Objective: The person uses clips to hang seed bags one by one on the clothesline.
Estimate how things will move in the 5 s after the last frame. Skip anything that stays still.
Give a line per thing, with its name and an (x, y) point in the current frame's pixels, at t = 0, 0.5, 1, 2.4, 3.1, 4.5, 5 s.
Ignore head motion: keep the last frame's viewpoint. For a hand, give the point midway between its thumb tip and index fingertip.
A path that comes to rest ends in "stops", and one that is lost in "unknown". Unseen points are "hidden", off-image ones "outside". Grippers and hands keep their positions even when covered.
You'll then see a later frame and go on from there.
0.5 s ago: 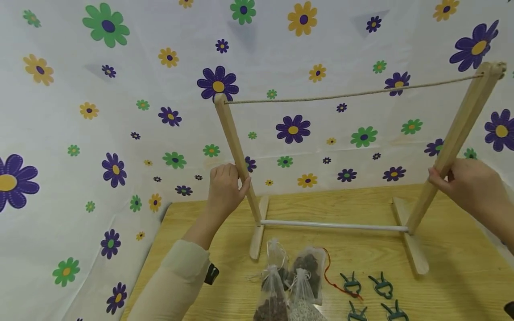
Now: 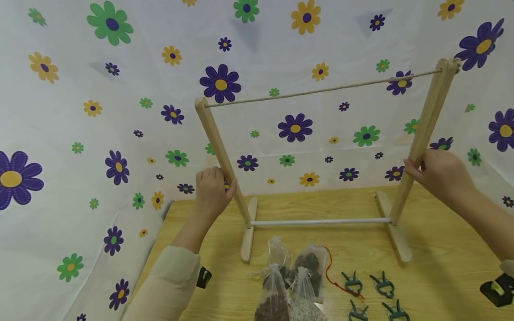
mesh bag of pale seeds: (306, 305) (306, 305) (306, 305) (306, 307) (308, 311) (318, 301) (314, 276)
green plastic clip: (384, 285) (384, 285) (384, 285) (384, 285) (385, 287) (375, 255) (372, 236)
left hand: (224, 178) (224, 181) (229, 200) (292, 276) (301, 291) (311, 283) (308, 256)
right hand: (394, 165) (384, 167) (389, 176) (370, 246) (359, 267) (358, 256) (354, 241)

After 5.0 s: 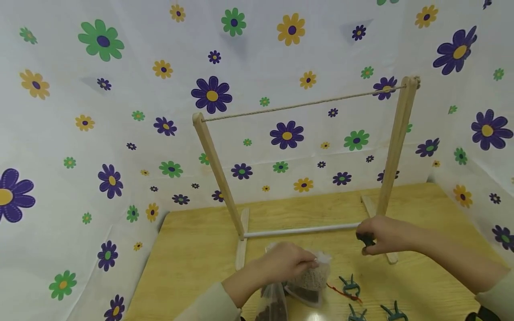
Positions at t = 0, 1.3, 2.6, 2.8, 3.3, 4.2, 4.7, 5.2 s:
mesh bag of pale seeds: (309, 281) (329, 193) (348, 139) (354, 139) (356, 140) (352, 149) stops
green plastic clip: (365, 238) (371, 151) (362, 91) (361, 94) (360, 93) (356, 108) stops
left hand: (303, 261) (321, 177) (338, 117) (342, 113) (341, 113) (327, 141) (314, 189) (302, 231)
right hand: (348, 244) (349, 160) (337, 84) (338, 89) (338, 100) (352, 120) (348, 169) (340, 211)

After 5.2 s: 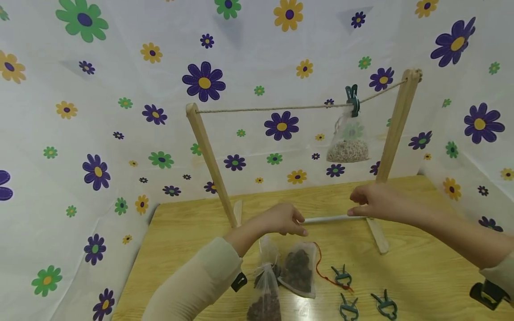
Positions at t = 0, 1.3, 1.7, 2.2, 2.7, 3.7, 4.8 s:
seed bag with red drawstring: (298, 269) (298, 271) (299, 273) (300, 280) (299, 280) (301, 282) (303, 236)
green plastic clip: (342, 276) (343, 279) (342, 281) (351, 279) (356, 271) (341, 245) (331, 215)
left hand: (296, 223) (284, 245) (287, 247) (287, 251) (287, 252) (288, 256) (290, 220)
right hand: (334, 204) (330, 266) (326, 268) (330, 267) (333, 258) (326, 246) (314, 218)

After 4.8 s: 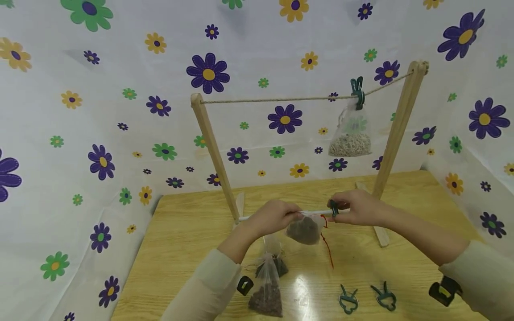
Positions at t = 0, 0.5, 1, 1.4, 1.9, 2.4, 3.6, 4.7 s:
seed bag with red drawstring: (305, 228) (306, 199) (304, 175) (306, 158) (310, 144) stops
green plastic clip: (333, 209) (328, 176) (324, 148) (322, 98) (318, 86) (318, 96) (316, 103) (316, 103)
left hand: (292, 213) (292, 182) (290, 153) (291, 136) (294, 121) (293, 113) (295, 132) (285, 225)
right hand: (316, 211) (314, 184) (309, 156) (304, 111) (298, 88) (300, 89) (311, 106) (310, 194)

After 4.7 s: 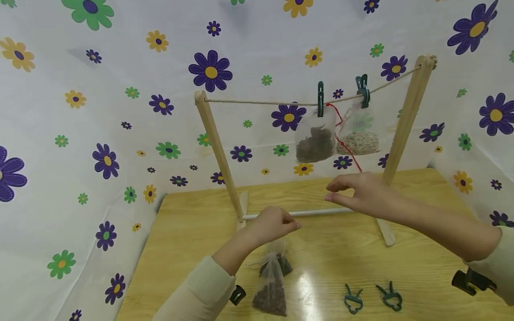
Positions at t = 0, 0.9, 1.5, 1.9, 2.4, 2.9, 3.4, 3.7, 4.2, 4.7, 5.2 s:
mesh bag of reddish-brown seeds: (271, 292) (271, 291) (270, 291) (269, 293) (271, 292) (271, 290) (279, 282) (279, 265) (284, 245) (275, 210) (272, 187)
green plastic clip: (353, 300) (353, 300) (353, 300) (352, 300) (358, 300) (345, 275) (333, 251) (332, 242) (327, 224) (316, 205) (303, 175)
left hand: (289, 224) (259, 263) (261, 268) (257, 273) (260, 272) (265, 267) (270, 268) (272, 255) (275, 231) (266, 198) (262, 170)
right hand: (314, 193) (323, 253) (336, 275) (332, 280) (334, 281) unknown

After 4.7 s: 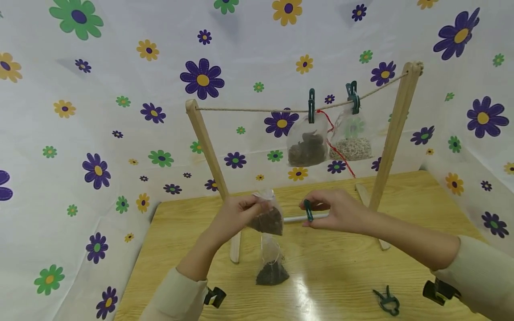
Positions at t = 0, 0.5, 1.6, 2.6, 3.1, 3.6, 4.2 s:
mesh bag of reddish-brown seeds: (267, 217) (264, 193) (269, 155) (268, 146) (267, 145) (270, 147) (264, 146)
green plastic clip: (308, 210) (294, 181) (274, 102) (264, 111) stops
left hand: (260, 204) (256, 177) (259, 136) (251, 122) (251, 125) (250, 150) (259, 189)
right hand: (292, 215) (277, 186) (254, 101) (247, 109) (251, 112) (261, 123) (269, 164)

